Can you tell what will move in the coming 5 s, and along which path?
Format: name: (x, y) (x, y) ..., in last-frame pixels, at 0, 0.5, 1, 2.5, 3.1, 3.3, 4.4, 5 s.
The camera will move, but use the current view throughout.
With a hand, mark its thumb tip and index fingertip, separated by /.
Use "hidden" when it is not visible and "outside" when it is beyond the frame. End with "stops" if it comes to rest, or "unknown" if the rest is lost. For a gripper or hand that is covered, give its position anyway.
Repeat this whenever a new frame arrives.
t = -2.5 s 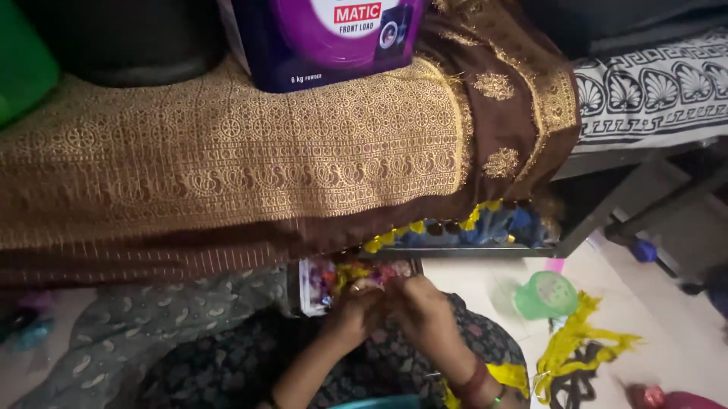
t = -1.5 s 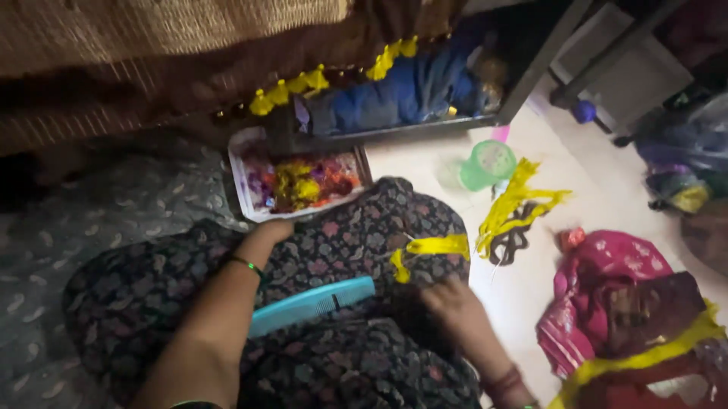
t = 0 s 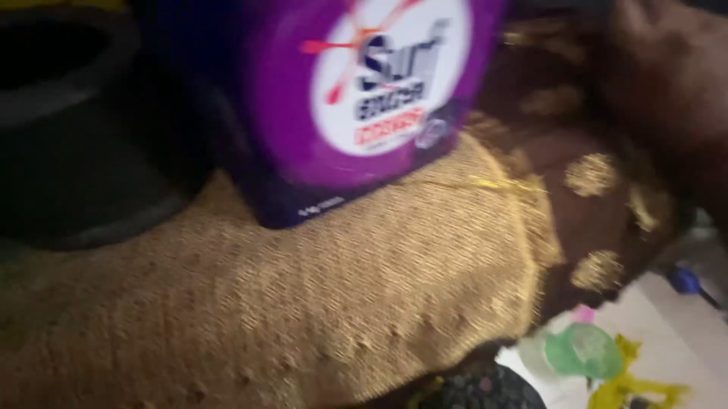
brown and gold saree: (364, 290) (330, 275) (358, 294) (347, 269) (394, 355) (381, 290) (381, 290) (341, 275)
short yellow thread bundle: outside outside outside outside outside outside outside (451, 406)
right hand: (554, 43)/(594, 25) (690, 26)/(699, 14) (666, 340)/(663, 337) outside outside outside outside (445, 368)/(438, 368)

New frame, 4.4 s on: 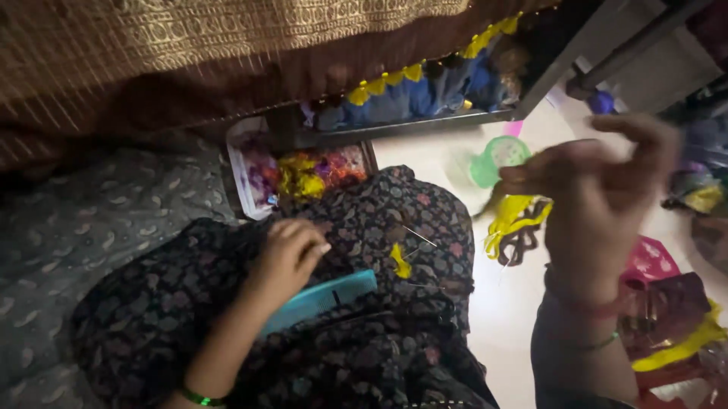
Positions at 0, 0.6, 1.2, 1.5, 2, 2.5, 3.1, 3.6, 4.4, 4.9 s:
brown and gold saree: (239, 45) (182, 42) (164, 50) (157, 38) (139, 41) (121, 39) (149, 47) (161, 49) (168, 57) (176, 55)
short yellow thread bundle: (491, 201) (352, 199) (325, 212) (313, 212) (298, 189) (304, 190) (345, 109) (317, 179) (315, 191) (314, 198)
left hand: (325, 247)/(320, 244) (273, 149)/(291, 144) (299, 180)/(313, 182) (298, 161)/(319, 184) (292, 158)/(306, 159) (278, 153)/(300, 140) (286, 158)/(310, 166) (303, 180)/(319, 180) (296, 164)/(305, 177) (302, 170)/(314, 180)
right hand: (583, 137)/(605, 121) (340, 166)/(332, 166) (337, 178)/(327, 169) (317, 178)/(316, 177) (309, 141)/(306, 138) (331, 107)/(337, 111) (406, 7)/(423, 8) (361, 212)/(330, 223) (304, 173)/(307, 148) (318, 172)/(298, 182)

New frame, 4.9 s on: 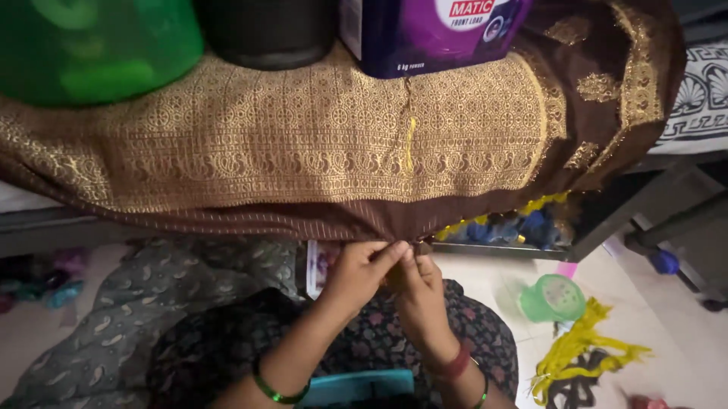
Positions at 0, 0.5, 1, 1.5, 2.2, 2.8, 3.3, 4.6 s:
short yellow thread bundle: (395, 273) (396, 265) (403, 272) (393, 248) (399, 283) (388, 278) stops
left hand: (399, 248)/(404, 258) (400, 244)/(409, 246) (401, 242)/(407, 249) (380, 231)/(391, 237) (393, 244)/(404, 252) (395, 243)/(406, 252) (397, 253)/(397, 259) (387, 251)/(390, 251)
right hand: (411, 252)/(393, 257) (427, 205)/(425, 194) (424, 271)/(422, 264) (690, 339)/(694, 318) (399, 307)/(394, 266) (428, 286)/(422, 272) (421, 266)/(403, 255) (406, 258)/(405, 247)

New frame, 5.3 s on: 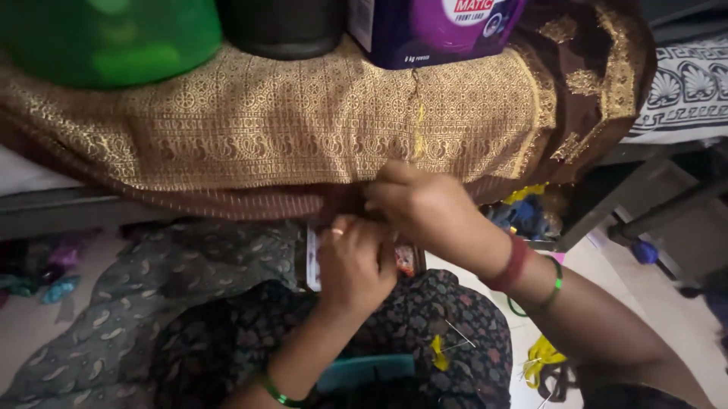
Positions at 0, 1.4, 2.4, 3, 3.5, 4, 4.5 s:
left hand: (389, 239)/(385, 232) (397, 250)/(394, 244) (381, 234)/(385, 229) (396, 244)/(392, 244) (398, 250)/(399, 242) (395, 251)/(391, 249) (394, 245)/(390, 237)
right hand: (381, 217)/(375, 204) (409, 235)/(404, 239) (408, 235)/(405, 236) (401, 233)/(403, 232) (424, 254)/(412, 239) (407, 247)/(400, 217) (415, 244)/(411, 232)

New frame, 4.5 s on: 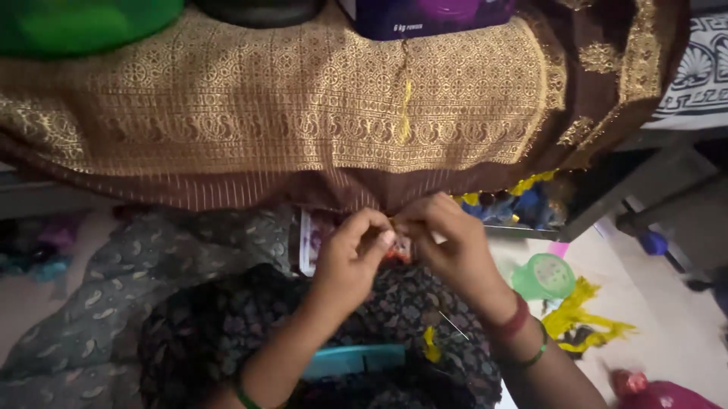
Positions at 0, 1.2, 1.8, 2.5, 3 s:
brown and gold saree: (341, 119) (331, 117) (327, 120) (333, 114) (322, 125)
short yellow thread bundle: hidden (381, 241) (388, 241) (383, 250) (369, 232)
right hand: (404, 231)/(400, 217) (418, 234)/(414, 222) (423, 237)/(408, 224) (399, 225)/(396, 197) (396, 224)/(391, 208)

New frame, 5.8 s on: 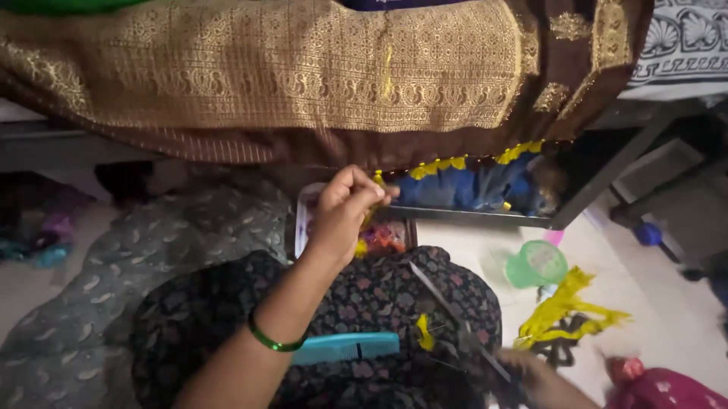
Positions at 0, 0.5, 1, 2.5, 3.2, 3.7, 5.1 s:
short yellow thread bundle: (374, 199) (375, 191) (372, 187) (361, 200) (368, 200) (362, 209) (359, 213)
black-handled scissors: (466, 335) (456, 255) (482, 243) (475, 246) (480, 218) (453, 205) hidden
left hand: (380, 196)/(373, 197) (362, 201)/(360, 202) (373, 169)/(366, 165) (363, 167)/(372, 178) (369, 189)/(379, 193) (366, 199)/(378, 203) (353, 192)/(365, 193)
right hand: (489, 365)/(479, 364) (482, 297)/(481, 290) (508, 292)/(511, 275) (501, 295)/(508, 279) (501, 269)/(503, 227) (474, 255)/(484, 215) unknown

